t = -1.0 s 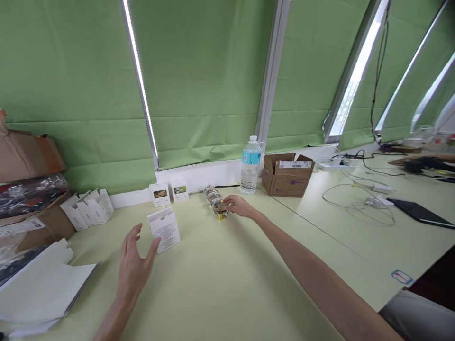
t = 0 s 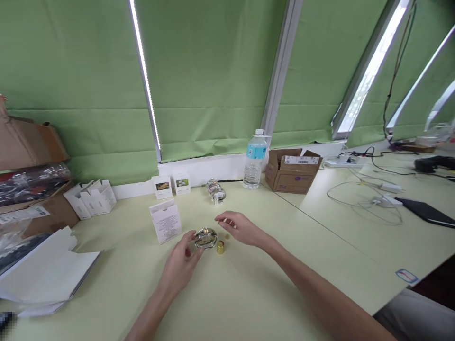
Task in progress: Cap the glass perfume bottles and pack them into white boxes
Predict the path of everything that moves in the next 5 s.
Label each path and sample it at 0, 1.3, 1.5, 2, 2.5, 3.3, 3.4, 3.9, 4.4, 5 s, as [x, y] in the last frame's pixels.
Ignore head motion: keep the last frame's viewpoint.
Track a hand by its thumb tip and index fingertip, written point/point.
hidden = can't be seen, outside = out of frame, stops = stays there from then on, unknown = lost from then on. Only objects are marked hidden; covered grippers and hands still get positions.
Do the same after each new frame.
round glass perfume bottle with gold neck: [205, 239] [199, 242] [199, 241] [199, 242] [199, 241] [200, 240] [200, 240] [198, 243] stops
gold bottle cap: [220, 247] [220, 247] [220, 247] [220, 247] [220, 247] [209, 223] [206, 221] [202, 229] stops
left hand: [200, 248]/[197, 233] [195, 249]/[197, 241] [195, 249]/[197, 242] [195, 250]/[197, 242] [195, 250]/[197, 242] [194, 250]/[197, 241] [194, 250]/[197, 241] [194, 250]/[197, 241] [195, 251]/[197, 241] [160, 223]/[159, 211]
right hand: [222, 227]/[216, 225] [202, 230]/[194, 232] [203, 227]/[196, 227] [204, 232]/[195, 236] [210, 228]/[200, 222] [208, 224]/[207, 219] [206, 224]/[203, 220] [198, 231]/[194, 228] [201, 239]/[197, 226] [201, 241]/[204, 241]

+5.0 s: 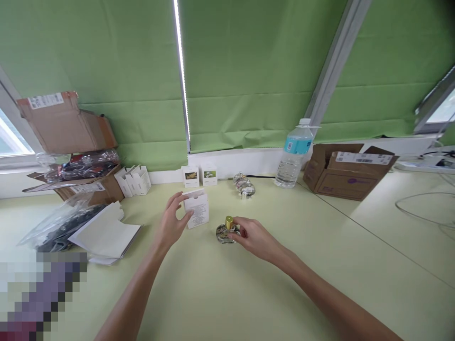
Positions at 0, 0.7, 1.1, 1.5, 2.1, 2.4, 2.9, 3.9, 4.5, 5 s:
round glass perfume bottle with gold neck: [226, 234] [233, 215] [230, 222] [229, 227] [224, 227] [228, 226] hidden hidden hidden hidden
gold bottle cap: [230, 223] [259, 210] [245, 216] [229, 223] [224, 226] [228, 225] hidden hidden hidden hidden
white printed perfume box: [197, 208] [224, 230] [229, 235] [231, 235] [227, 234] [234, 231] stops
left hand: [192, 210]/[191, 199] [215, 232]/[223, 231] [221, 236]/[222, 221] [223, 236]/[223, 219] [222, 235]/[223, 217] [221, 235]/[220, 217] [220, 236]/[225, 224] [218, 225]/[220, 218] [221, 231]/[225, 220] [221, 236]/[227, 223]
right hand: [231, 233]/[234, 234] [249, 220]/[245, 208] [243, 229]/[237, 221] [234, 237]/[228, 223] [234, 235]/[227, 232] [248, 227]/[241, 215] [245, 236]/[238, 227] [243, 225]/[235, 216] [245, 224]/[234, 218] [242, 231]/[234, 221]

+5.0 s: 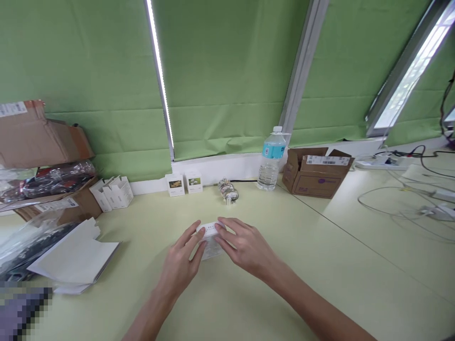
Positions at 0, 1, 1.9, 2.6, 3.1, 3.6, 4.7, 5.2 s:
white printed perfume box: [210, 242] [204, 241] [178, 190] stops
white printed perfume box: hidden hidden [120, 191] [120, 191] [121, 190] [126, 194] [189, 231] [189, 227]
left hand: [203, 247]/[208, 232] [197, 248]/[196, 237] [185, 246]/[185, 248] [154, 220]/[153, 219] [126, 200]/[124, 197] [126, 193]/[127, 195] [138, 225]/[141, 222] [64, 248]/[56, 238]
right hand: [222, 239]/[215, 229] [214, 248]/[210, 239] [182, 199]/[187, 195] [196, 247]/[195, 252] [194, 244]/[195, 252] [193, 243]/[195, 250] [203, 253]/[203, 226] [210, 249]/[209, 238]

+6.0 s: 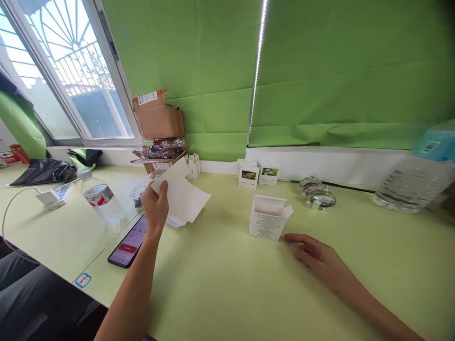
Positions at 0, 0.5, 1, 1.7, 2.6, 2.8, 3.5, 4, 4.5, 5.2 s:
white printed perfume box: [269, 220] [269, 220] [269, 220] [269, 220] [269, 220] [269, 220] [276, 228] stops
white cardboard insert: [181, 196] [261, 241] [293, 259] [287, 251] [294, 264] [301, 263] [296, 194] [300, 197] [297, 199] [295, 204]
left hand: [166, 184]/[166, 184] [228, 217]/[229, 201] [291, 299]/[288, 247] [285, 273]/[270, 231] [274, 269]/[270, 241] [256, 225]/[256, 208] [275, 223]/[266, 207] [272, 224]/[267, 209] [273, 223]/[269, 211] [270, 223]/[264, 213]
right hand: [293, 246]/[286, 239] [290, 281]/[271, 270] [311, 268]/[283, 260] [303, 269]/[281, 254] [304, 274]/[294, 259] [312, 269]/[303, 260] [311, 198]/[298, 187] [310, 203]/[304, 202] [308, 201]/[303, 199] [307, 196]/[309, 207]

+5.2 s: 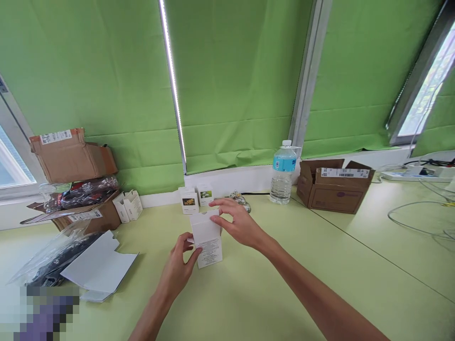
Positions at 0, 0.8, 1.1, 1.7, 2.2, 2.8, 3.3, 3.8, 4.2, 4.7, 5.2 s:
white printed perfume box: [208, 250] [208, 244] [196, 235] [196, 232] stops
white cardboard insert: [205, 227] [207, 233] [194, 224] stops
round glass perfume bottle with silver neck: [243, 207] [243, 207] [243, 207] [245, 207] [245, 215] [241, 247] [243, 250] [240, 250] [239, 252] [237, 252] [236, 254]
silver bottle cap: [241, 215] [241, 215] [241, 215] [242, 214] [243, 222] [245, 258] [245, 262] stops
left hand: [199, 248]/[195, 239] [205, 261]/[205, 247] [195, 251]/[192, 239] [194, 249]/[191, 241] [194, 248]/[190, 240] [215, 266]/[215, 254] [236, 255]/[230, 244] [236, 257]/[232, 250] [234, 258]/[232, 250] stops
right hand: [213, 218]/[217, 226] [224, 214]/[219, 216] [249, 202]/[247, 202] [244, 205]/[244, 202] [247, 217]/[246, 212] [247, 253]/[243, 244] [258, 259]/[253, 254] [246, 239]/[244, 238] [239, 239]/[232, 241] [240, 243]/[232, 246] [238, 247]/[232, 246]

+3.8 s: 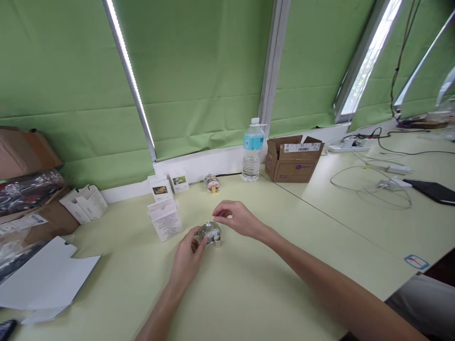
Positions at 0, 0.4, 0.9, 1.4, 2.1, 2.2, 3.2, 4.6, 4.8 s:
round glass perfume bottle with silver neck: [209, 232] [209, 233] [206, 234] [206, 237] [204, 237] [204, 237] [204, 237] [202, 235] [200, 232]
silver bottle cap: [218, 241] [218, 241] [218, 241] [218, 241] [218, 241] [218, 241] [211, 219] [206, 222] [203, 220]
left hand: [208, 238]/[205, 232] [206, 239]/[205, 232] [206, 239]/[205, 232] [205, 241]/[206, 234] [205, 241]/[207, 235] [205, 241]/[207, 235] [203, 243]/[205, 235] [203, 240]/[203, 230] [200, 234]/[199, 224]
right hand: [216, 219]/[215, 219] [209, 220]/[203, 223] [210, 225]/[203, 228] [208, 228]/[203, 228] [208, 230]/[204, 228] [208, 231]/[203, 230] [210, 222]/[210, 212] [208, 227]/[199, 216] [206, 223]/[196, 212]

